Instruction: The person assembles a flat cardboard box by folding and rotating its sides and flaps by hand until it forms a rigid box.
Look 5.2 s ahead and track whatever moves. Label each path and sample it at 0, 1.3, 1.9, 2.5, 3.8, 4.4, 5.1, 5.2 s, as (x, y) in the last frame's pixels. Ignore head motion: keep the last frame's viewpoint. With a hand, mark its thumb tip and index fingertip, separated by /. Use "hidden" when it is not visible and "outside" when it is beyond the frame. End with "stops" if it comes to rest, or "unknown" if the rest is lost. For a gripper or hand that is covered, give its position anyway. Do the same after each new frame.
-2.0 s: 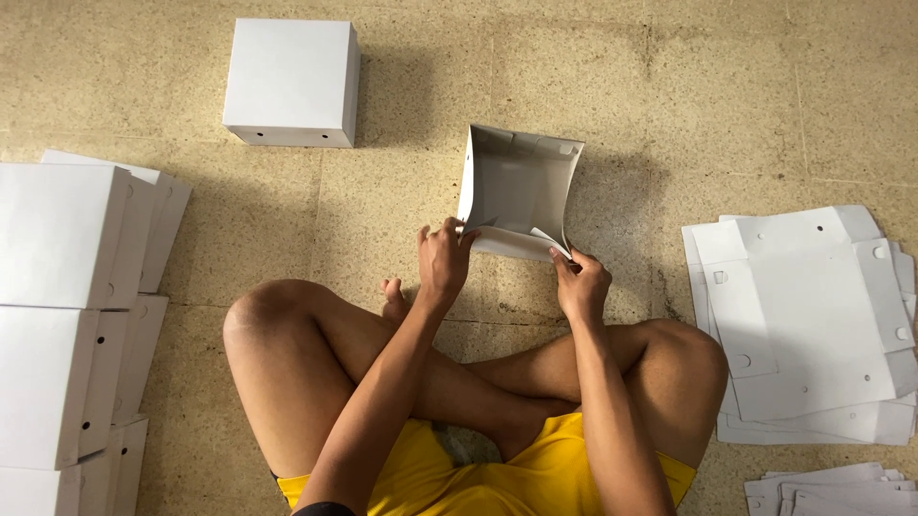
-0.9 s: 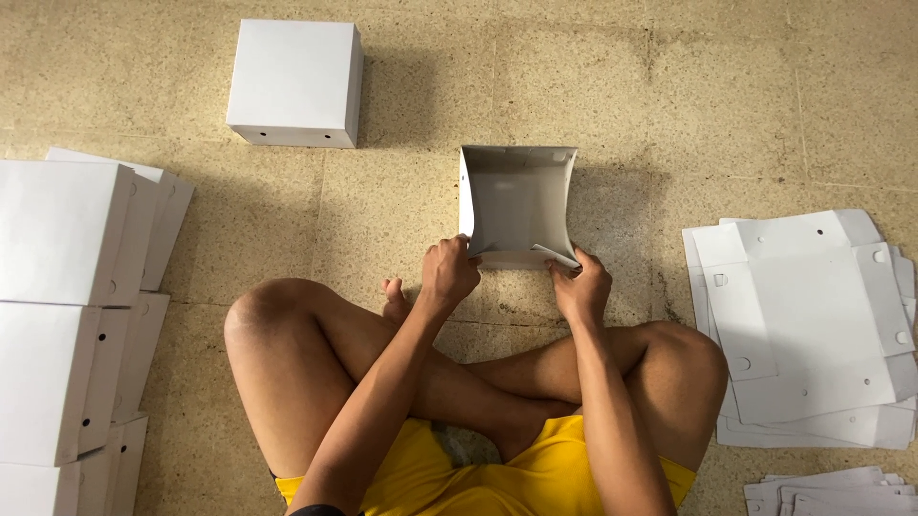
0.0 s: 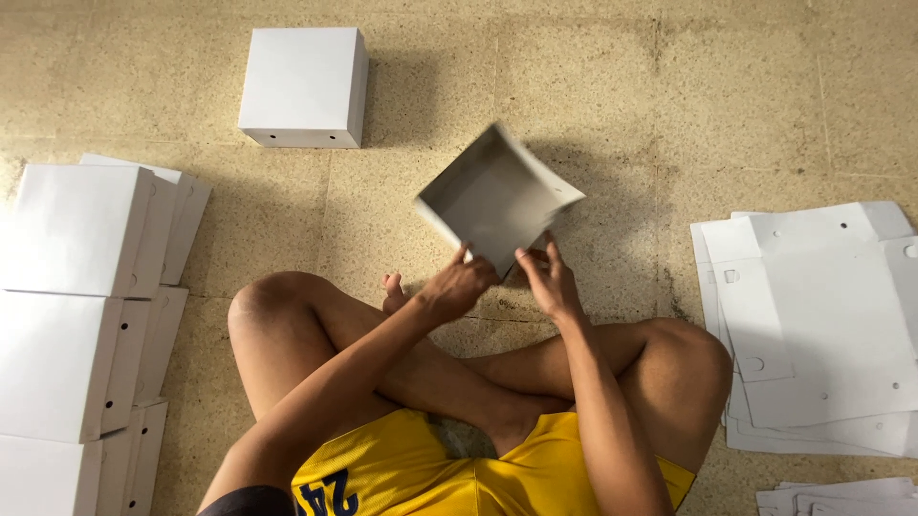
open white cardboard box: (498, 198) (449, 209) (449, 208) (449, 208) (461, 210) (444, 229) stops
left hand: (478, 285)/(493, 285) (491, 264)/(495, 257) (491, 262)/(497, 261) (492, 264)/(496, 259) (482, 289)/(487, 287) (499, 263)/(509, 252) (500, 254)/(509, 250) (499, 254)/(509, 248)
right hand: (521, 253)/(545, 242) (519, 252)/(513, 263) (513, 249)/(511, 266) (508, 262)/(504, 261) (521, 236)/(548, 219) (512, 252)/(526, 244) (524, 254)/(525, 256) (524, 255)/(525, 257)

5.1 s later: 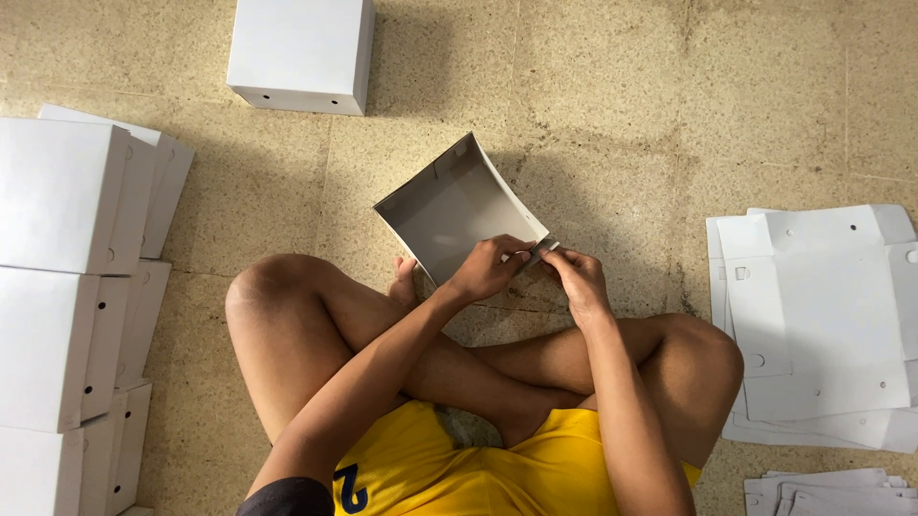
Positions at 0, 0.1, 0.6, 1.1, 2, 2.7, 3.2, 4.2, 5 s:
open white cardboard box: (460, 215) (460, 214) (456, 212) (459, 215) (458, 218) (456, 213) (459, 219) (519, 173) (524, 179)
left hand: (525, 254)/(532, 248) (523, 253)/(532, 246) (516, 246)/(528, 240) (517, 247)/(528, 245) (523, 255)/(527, 253) (520, 251)/(531, 237) (521, 268)/(529, 256) (461, 240)/(469, 239) (475, 240)/(469, 204)
right hand: (545, 252)/(545, 253) (545, 252)/(545, 254) (544, 250)/(544, 254) (543, 250)/(544, 256) (541, 251)/(541, 261) (533, 257)/(531, 250) (534, 257)/(542, 252) (540, 246)/(547, 249) (539, 249)/(574, 219)

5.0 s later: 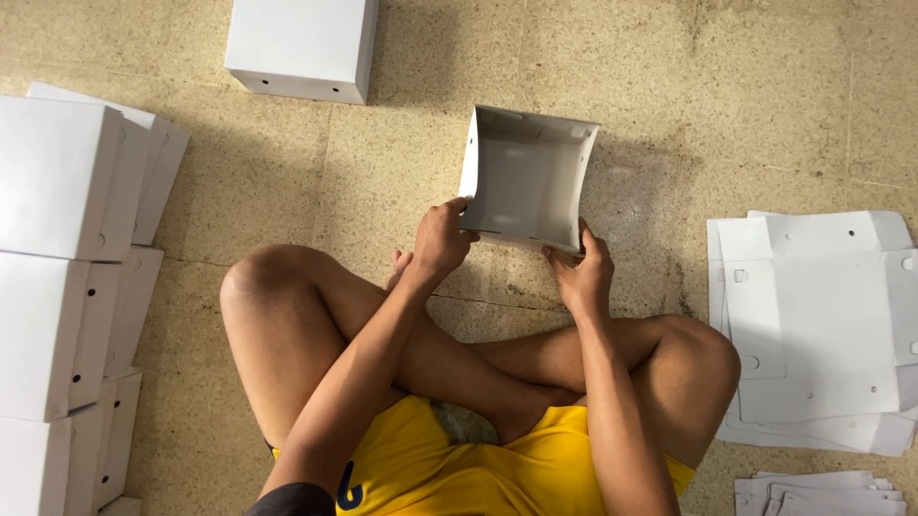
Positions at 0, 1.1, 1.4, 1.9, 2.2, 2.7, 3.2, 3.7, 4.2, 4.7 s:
open white cardboard box: (526, 181) (523, 184) (523, 180) (523, 179) (521, 178) (519, 177) (518, 181) (524, 159) (514, 176) (516, 188)
left hand: (475, 241)/(470, 204) (473, 235)/(473, 221) (474, 240)/(463, 207) (472, 234)/(464, 212) (478, 239)/(466, 215) (476, 233)/(463, 214) (480, 238)/(463, 215) (473, 201)/(425, 197) (486, 224)/(453, 190) (484, 236)/(476, 216)
right hand: (540, 252)/(576, 223) (551, 255)/(568, 239) (547, 254)/(569, 230) (548, 254)/(564, 236) (543, 255)/(564, 234) (543, 254)/(560, 233) (542, 251)/(560, 230) (556, 258)/(593, 216) (548, 247)/(605, 211) (546, 243)/(562, 220)

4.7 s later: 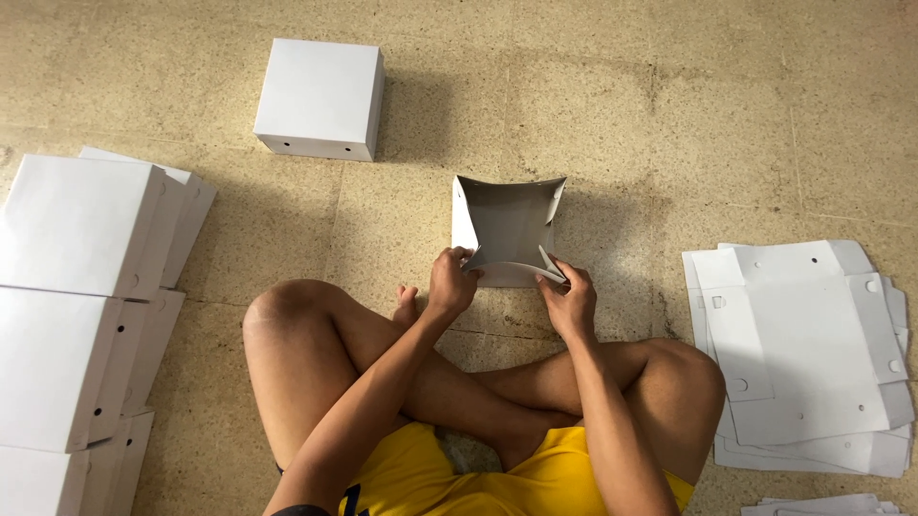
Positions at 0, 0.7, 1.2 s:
open white cardboard box: (508, 231) (510, 201) (511, 229)
left hand: (481, 275)/(472, 258) (468, 247)/(424, 232) (475, 249)/(452, 228)
right hand: (538, 280)/(551, 258) (553, 284)/(592, 248) (541, 281)/(597, 243)

